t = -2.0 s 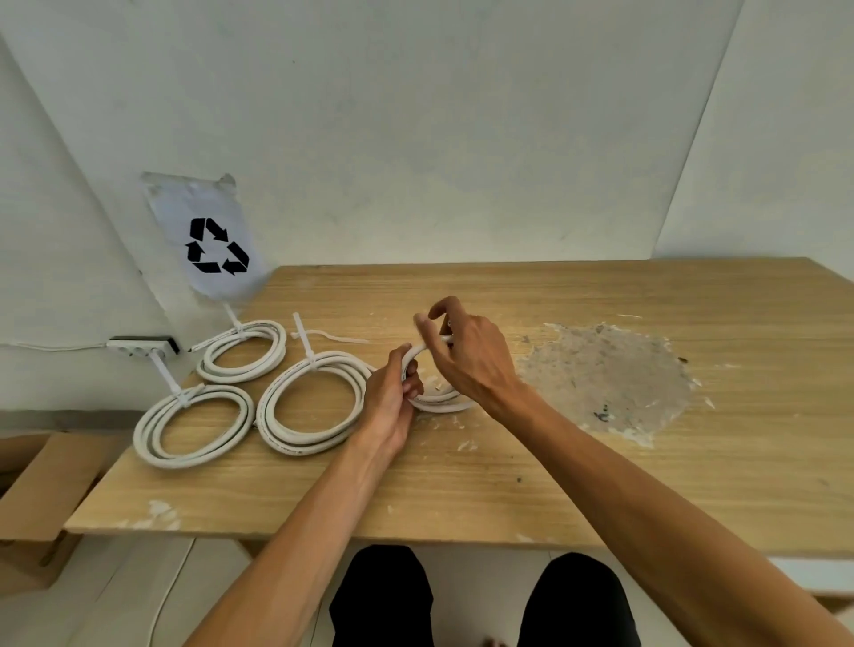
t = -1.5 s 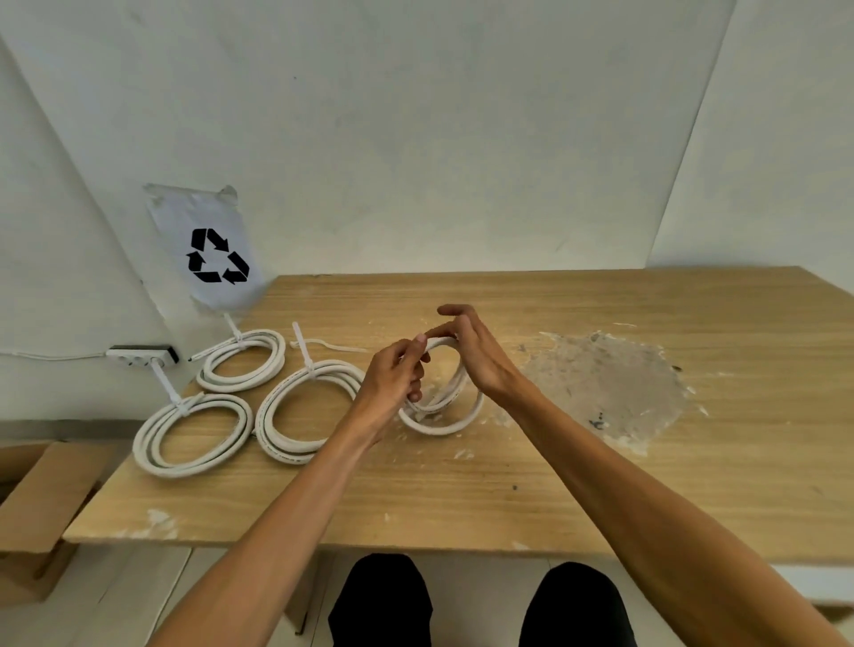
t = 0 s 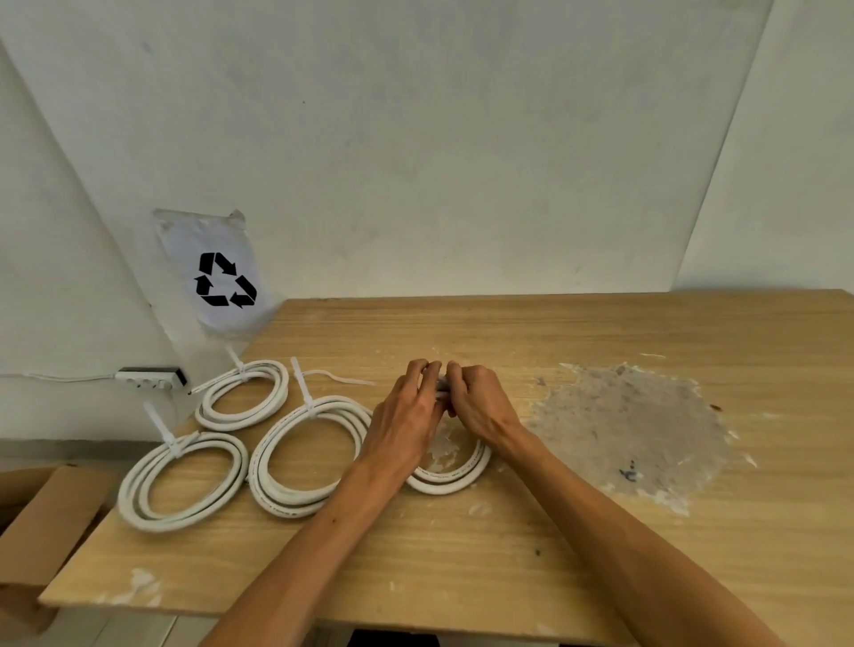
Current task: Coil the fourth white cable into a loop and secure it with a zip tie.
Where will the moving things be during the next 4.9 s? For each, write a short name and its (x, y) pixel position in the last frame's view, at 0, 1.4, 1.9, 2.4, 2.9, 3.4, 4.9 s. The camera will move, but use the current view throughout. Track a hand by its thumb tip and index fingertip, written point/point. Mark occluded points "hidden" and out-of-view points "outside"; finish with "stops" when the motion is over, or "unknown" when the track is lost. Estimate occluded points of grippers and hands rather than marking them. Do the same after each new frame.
coiled white cable: (444, 438) (332, 411) (276, 400) (352, 385) (496, 365) (543, 421) (512, 423)
white zip tie: (339, 378) (339, 378) (365, 337) (385, 306) (517, 334) (506, 363) (489, 357)
left hand: (443, 396)/(439, 360) (306, 348)/(297, 381) (242, 346)/(235, 378) (320, 337)/(321, 368) (455, 323)/(466, 359) (518, 358)/(529, 384) (484, 367)/(491, 379)
right hand: (451, 360)/(446, 403) (322, 331)/(329, 320) (337, 384)/(346, 385) (411, 320)/(415, 328) (559, 336)/(548, 341) (556, 377)/(548, 378) (489, 357)/(487, 368)

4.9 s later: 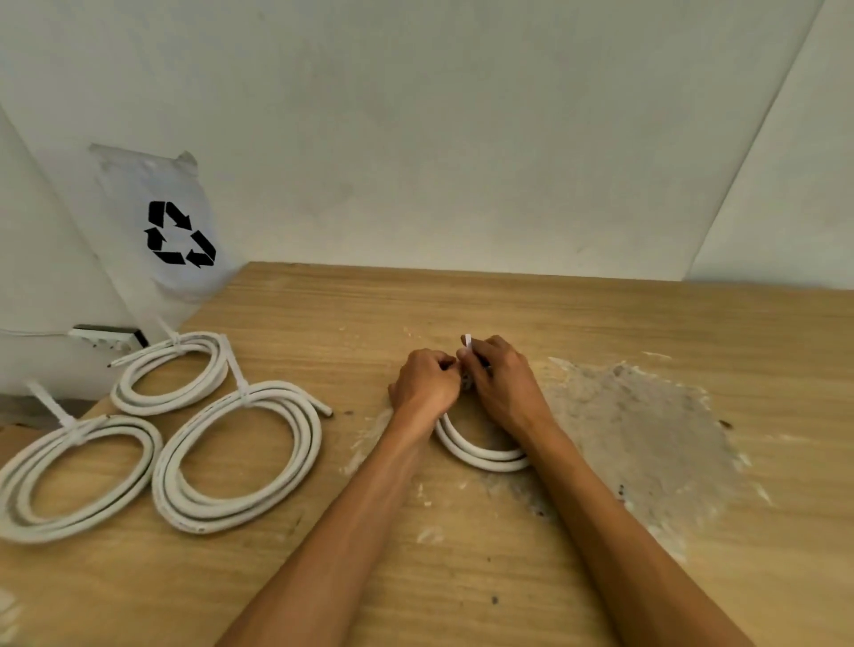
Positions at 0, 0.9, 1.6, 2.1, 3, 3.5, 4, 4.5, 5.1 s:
coiled white cable: (486, 426) (495, 424) (495, 423) (486, 421) (478, 425) (488, 433) (487, 464) stops
white zip tie: (467, 345) (457, 359) (459, 363) (457, 363) (448, 351) (462, 338) (478, 352) (453, 354) (469, 356)
left hand: (459, 357)/(466, 373) (450, 355)/(453, 349) (453, 346)/(465, 358) (454, 348)/(457, 351) (449, 336)/(449, 334) (475, 358)/(474, 350) (477, 381)/(482, 376) (458, 385)/(463, 380) (466, 383)/(471, 382)
right hand: (465, 347)/(462, 359) (469, 364)/(471, 368) (466, 368)/(463, 359) (457, 361)/(461, 361) (450, 355)/(447, 354) (457, 340)/(461, 352) (469, 352)/(473, 372) (446, 351)/(450, 370) (462, 355)/(466, 372)

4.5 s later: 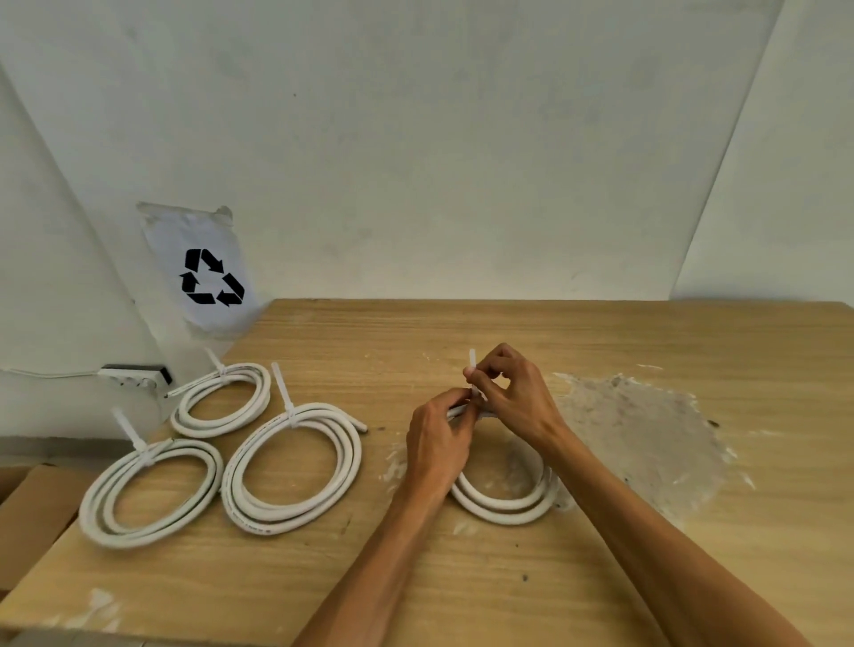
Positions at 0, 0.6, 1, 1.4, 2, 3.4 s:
coiled white cable: (503, 467) (504, 465) (505, 460) (500, 464) (492, 453) (352, 375)
white zip tie: (472, 371) (486, 373) (497, 372) (487, 372) (461, 364) (308, 328)
left hand: (479, 398)/(483, 393) (484, 396)/(488, 396) (490, 391)/(496, 386) (483, 400)/(487, 388) (464, 395)/(462, 384) (338, 361)/(332, 351)
right hand: (467, 368)/(471, 385) (480, 371)/(484, 387) (495, 369)/(498, 384) (487, 365)/(491, 377) (460, 361)/(472, 367) (372, 351)/(382, 341)

